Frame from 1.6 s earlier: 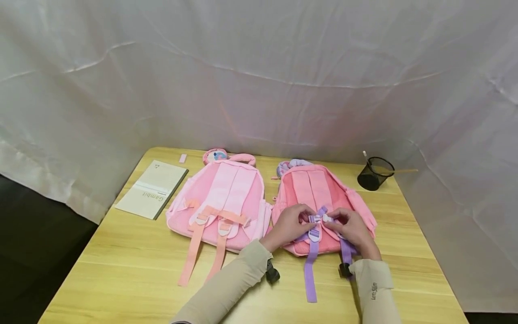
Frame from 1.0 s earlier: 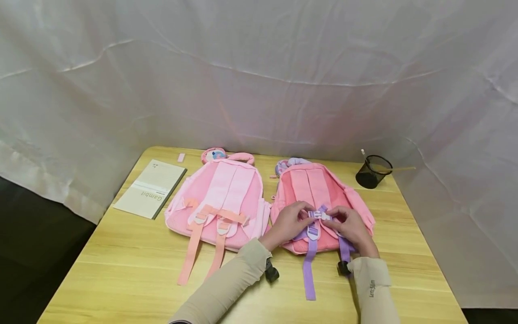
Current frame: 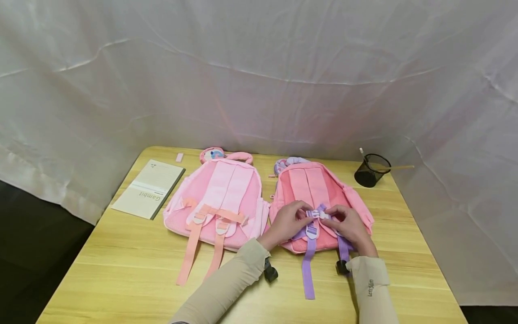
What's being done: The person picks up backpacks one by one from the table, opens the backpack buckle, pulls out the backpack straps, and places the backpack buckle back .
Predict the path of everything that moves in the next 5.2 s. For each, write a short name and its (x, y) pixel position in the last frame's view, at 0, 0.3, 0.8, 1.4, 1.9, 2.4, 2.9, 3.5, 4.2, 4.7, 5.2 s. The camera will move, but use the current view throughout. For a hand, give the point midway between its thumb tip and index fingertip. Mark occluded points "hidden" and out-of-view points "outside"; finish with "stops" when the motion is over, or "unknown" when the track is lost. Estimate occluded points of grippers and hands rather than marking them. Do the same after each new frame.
purple chest strap with white buckle: (319, 214) (319, 214) (319, 214) (319, 214) (316, 215) (315, 214) (316, 213) (314, 210) stops
right hand: (324, 218) (324, 217) (324, 217) (324, 216) (320, 213) (320, 211) (319, 210) (322, 210) (314, 212) stops

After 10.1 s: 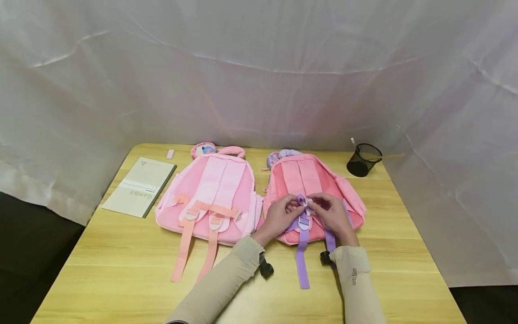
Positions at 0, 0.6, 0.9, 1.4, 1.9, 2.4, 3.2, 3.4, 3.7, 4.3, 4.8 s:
left hand: (304, 205) (308, 209) (309, 211) (309, 205) (310, 211) (310, 211) (309, 196) (306, 194) (305, 193) (307, 196) (307, 197)

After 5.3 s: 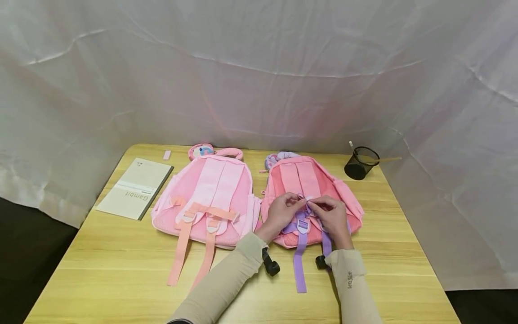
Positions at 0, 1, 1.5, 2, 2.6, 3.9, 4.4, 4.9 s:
left hand: (305, 200) (307, 205) (307, 206) (307, 206) (306, 208) (309, 211) stops
right hand: (310, 201) (314, 199) (314, 199) (313, 200) (312, 201) (313, 198) (319, 195) (321, 194)

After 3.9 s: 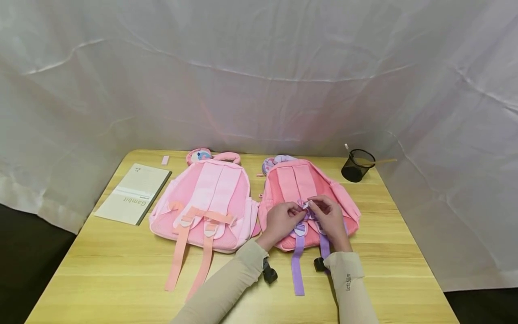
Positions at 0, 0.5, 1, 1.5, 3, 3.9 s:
right hand: (310, 200) (316, 197) (317, 197) (317, 197) (324, 196) (323, 195)

